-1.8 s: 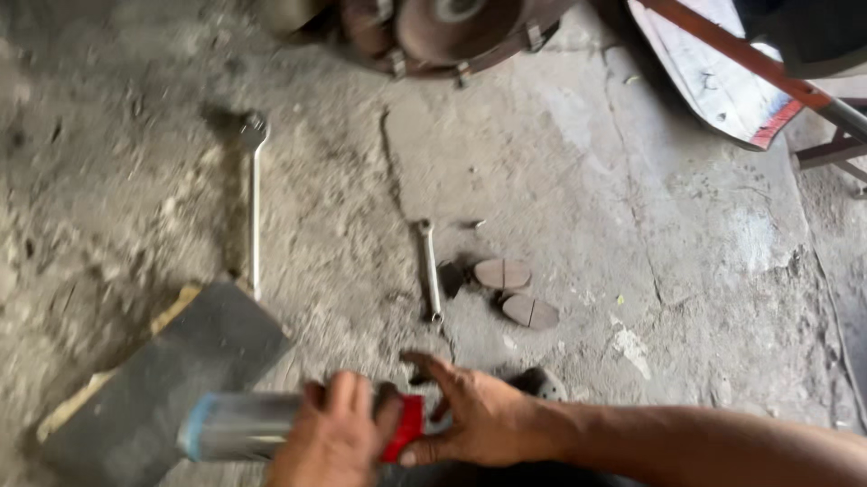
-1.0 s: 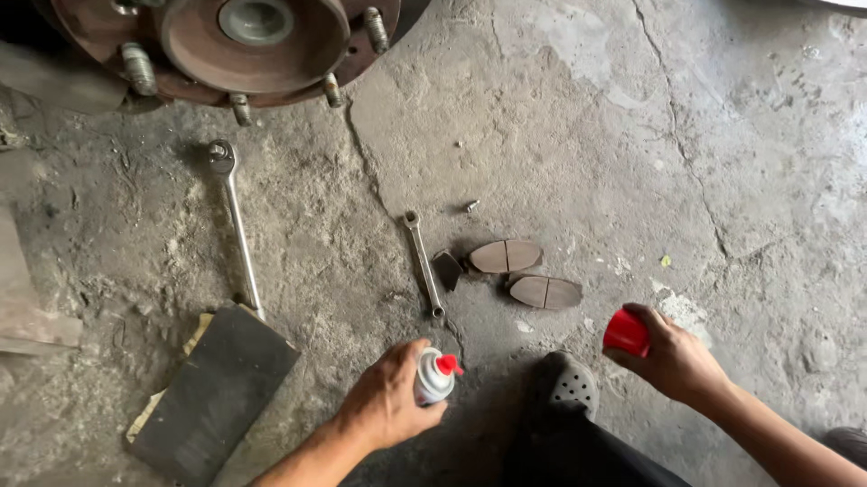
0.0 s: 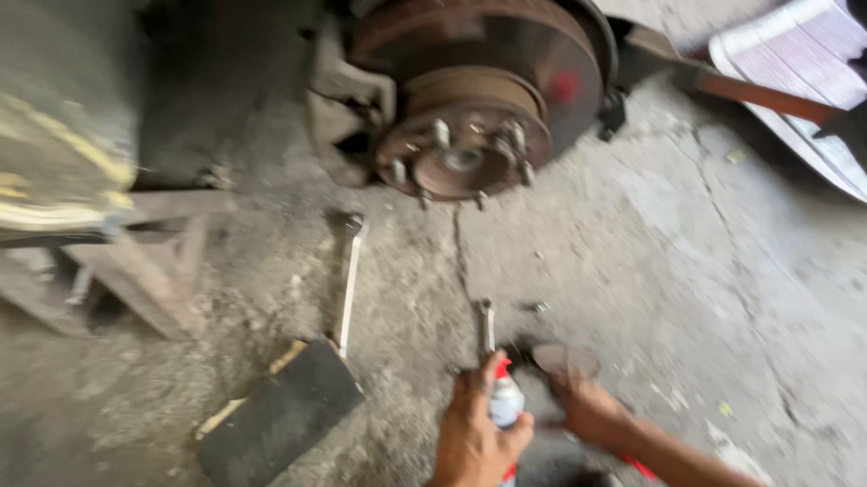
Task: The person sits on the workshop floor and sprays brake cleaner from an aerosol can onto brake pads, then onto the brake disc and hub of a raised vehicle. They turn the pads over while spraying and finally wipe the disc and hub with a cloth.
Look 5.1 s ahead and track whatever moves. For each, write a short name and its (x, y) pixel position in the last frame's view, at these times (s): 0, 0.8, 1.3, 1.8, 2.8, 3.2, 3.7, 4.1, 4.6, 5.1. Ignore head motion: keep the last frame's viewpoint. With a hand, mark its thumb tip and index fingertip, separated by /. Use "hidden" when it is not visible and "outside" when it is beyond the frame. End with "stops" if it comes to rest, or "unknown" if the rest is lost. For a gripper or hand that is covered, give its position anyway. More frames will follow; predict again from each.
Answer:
aerosol can of brake cleaner: (504, 413) (581, 416) (624, 422) (631, 409) (631, 427) (635, 428) (643, 416) (633, 432) (629, 451) (636, 455)
brake pad: (565, 360) (614, 355) (649, 357) (654, 359) (652, 346) (668, 355) (661, 352) (648, 349) (666, 356) (656, 347)
left hand: (526, 417)/(496, 352) (604, 432)/(594, 372) (647, 444)/(653, 390) (649, 431)/(663, 379) (651, 454)/(668, 398) (653, 454)/(673, 401) (661, 443)/(684, 386) (655, 457)/(672, 402) (642, 478)/(669, 426) outside/(682, 435)
right hand: (550, 419)/(546, 367) (620, 330)/(614, 326) (663, 331)/(648, 331) (675, 318)/(651, 325) (652, 322)/(625, 317) (697, 309)/(656, 324) (672, 311)/(659, 303) (655, 326)/(643, 315) (678, 302)/(655, 327) (679, 319)/(642, 311)

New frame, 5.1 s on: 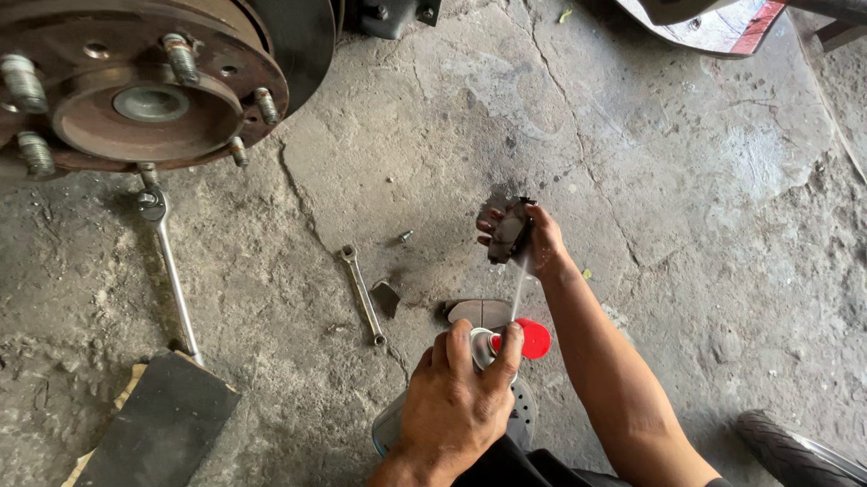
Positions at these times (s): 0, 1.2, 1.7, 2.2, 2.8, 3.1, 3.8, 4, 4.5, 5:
aerosol can of brake cleaner: (482, 352) (468, 345) (472, 342) (483, 347) (470, 348) (458, 370) (442, 383) (433, 365) (412, 372) (437, 394)
brake pad: (511, 231) (504, 215) (512, 223) (506, 224) (501, 219) (508, 209) (510, 203) (499, 197) (499, 209) (508, 213)
left hand: (502, 376)/(513, 323) (487, 365)/(500, 313) (494, 369)/(503, 310) (504, 373)/(520, 312) (487, 368)/(508, 315) (479, 389)/(501, 338) (464, 401)/(478, 349) (453, 382)/(466, 328) (443, 381)/(440, 326) (463, 403)/(472, 358)
right hand: (524, 200)/(493, 201) (494, 216)/(517, 167) (516, 180)/(504, 182) (517, 182)/(492, 198) (494, 199)/(474, 191) (521, 174)/(497, 181) (494, 200)/(498, 181) (485, 196)/(492, 163) (525, 171)/(495, 182) (520, 181)/(483, 188)

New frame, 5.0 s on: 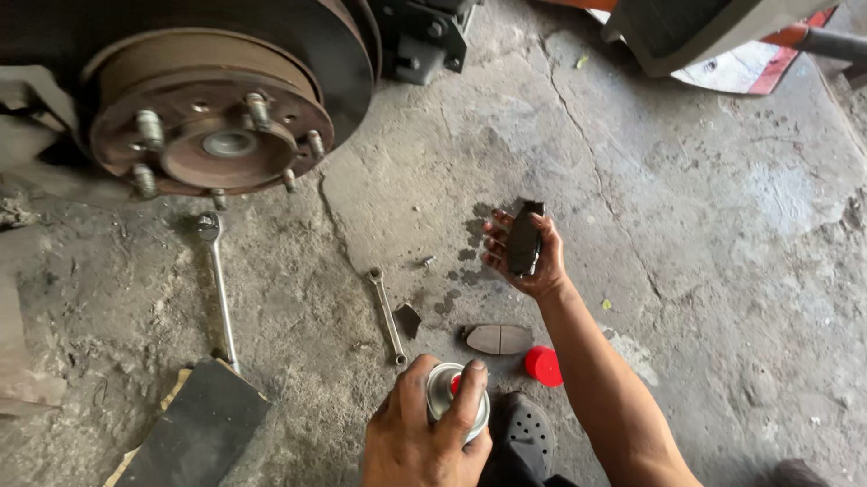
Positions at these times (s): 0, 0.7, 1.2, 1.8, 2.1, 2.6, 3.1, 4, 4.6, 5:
aerosol can of brake cleaner: (450, 398) (425, 347) (352, 317) (284, 311) (334, 330) (381, 347) (329, 361) (375, 362) (373, 376) (362, 389)
brake pad: (524, 239) (532, 245) (541, 219) (428, 239) (428, 212) (504, 201) (514, 195) (552, 225) (508, 226) (517, 229)
left hand: (475, 411)/(481, 363) (460, 374)/(449, 298) (375, 336)/(372, 270) (309, 333)/(291, 267) (364, 353)/(351, 291) (411, 374)/(404, 318) (362, 375)/(345, 314) (404, 383)/(402, 327) (404, 406)/(403, 352) (394, 416)/(393, 359)
right hand: (535, 210)/(501, 216) (546, 200)/(519, 221) (547, 169)/(532, 196) (430, 200)/(418, 209) (434, 187)/(436, 184) (502, 175)/(480, 170) (517, 181)/(509, 164) (544, 204)/(535, 195) (505, 209)/(498, 207) (530, 195)/(511, 205)

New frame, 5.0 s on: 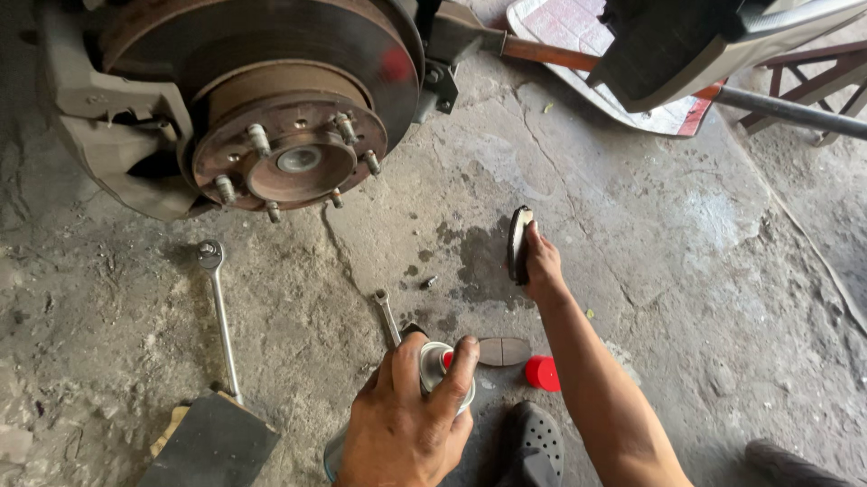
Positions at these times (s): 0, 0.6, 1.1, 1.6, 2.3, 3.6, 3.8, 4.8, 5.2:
aerosol can of brake cleaner: (438, 373) (442, 379) (446, 378) (445, 375) (450, 393) (388, 372) (371, 363) (334, 374) (336, 389)
brake pad: (520, 245) (509, 245) (510, 247) (508, 249) (514, 245) (556, 208) (525, 258) (524, 271) (524, 288)
left hand: (461, 400)/(474, 337) (463, 412)/(477, 346) (464, 405)/(479, 342) (468, 396)/(483, 342) (473, 414)/(485, 361) (423, 372)/(412, 314) (408, 374)/(389, 317) (379, 381)/(347, 325) (393, 365)/(370, 297)
right hand: (531, 214)/(513, 224) (522, 214)/(511, 218) (523, 211)/(512, 215) (514, 211)/(505, 218) (527, 210)/(501, 219) (545, 217)/(561, 216) (523, 262)/(531, 260) (508, 277)/(511, 249) (516, 304)/(530, 272)

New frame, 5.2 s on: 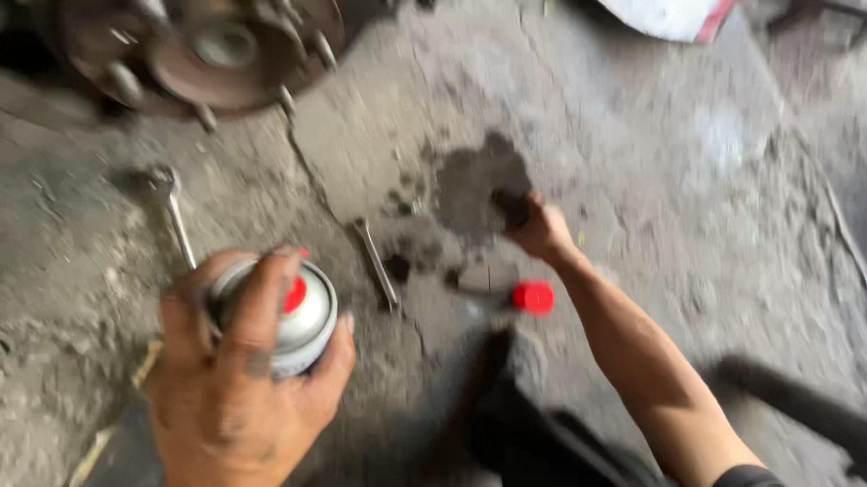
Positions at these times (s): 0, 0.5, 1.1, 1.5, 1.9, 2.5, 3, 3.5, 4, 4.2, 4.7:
aerosol can of brake cleaner: (274, 317) (294, 302) (275, 302) (292, 304) (291, 306) (269, 314) (438, 320) (328, 293) (187, 258) (231, 314) (361, 310)
red plastic cap: (534, 296) (546, 271) (552, 244) (552, 244) (552, 244) (552, 244) (552, 244) hidden hidden hidden hidden
brake pad: (512, 208) (538, 276) (584, 235) (565, 226) (564, 221) (545, 237) stops
brake pad: (485, 279) (485, 279) (485, 279) (485, 279) (485, 279) (491, 263) (525, 169) (454, 162) (388, 155) (363, 153) (409, 124)
left hand: (351, 288)/(302, 201) (342, 325)/(309, 257) (330, 314)/(289, 242) (342, 318)/(311, 247) (339, 317)/(303, 245) (330, 282)/(252, 227) (473, 310)/(466, 259) unknown
right hand: (503, 226)/(519, 191) (536, 295)/(547, 267) (562, 241)/(588, 210) (543, 241)/(571, 210) (534, 245)/(576, 205) (470, 279)/(490, 260) (487, 187)/(485, 180) unknown

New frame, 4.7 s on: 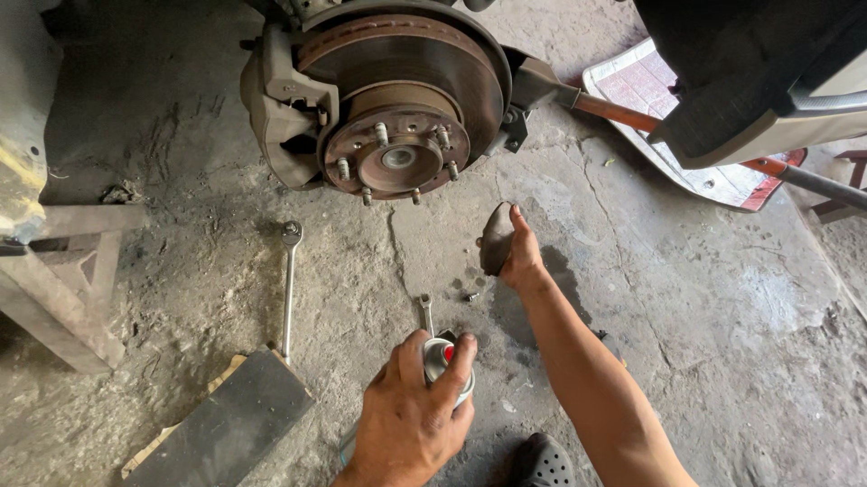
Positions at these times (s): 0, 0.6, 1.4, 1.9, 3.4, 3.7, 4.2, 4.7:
aerosol can of brake cleaner: (442, 369) (440, 364) (428, 358) (450, 374) (438, 371) (441, 370) hidden hidden
brake pad: (497, 239) (500, 242) (496, 244) (501, 244) (517, 250) (491, 244) (504, 247) (508, 259)
left hand: (467, 392)/(472, 335) (460, 386)/(470, 334) (451, 383)/(459, 326) (465, 382)/(487, 346) (464, 398)/(476, 347) (457, 393)/(473, 347) unknown
right hand: (521, 207)/(493, 221) (504, 206)/(494, 216) (508, 209)/(501, 215) (514, 212)/(478, 221) (513, 221)/(498, 231) (492, 232)/(477, 230) (492, 224)/(482, 229) (502, 220)/(490, 242)

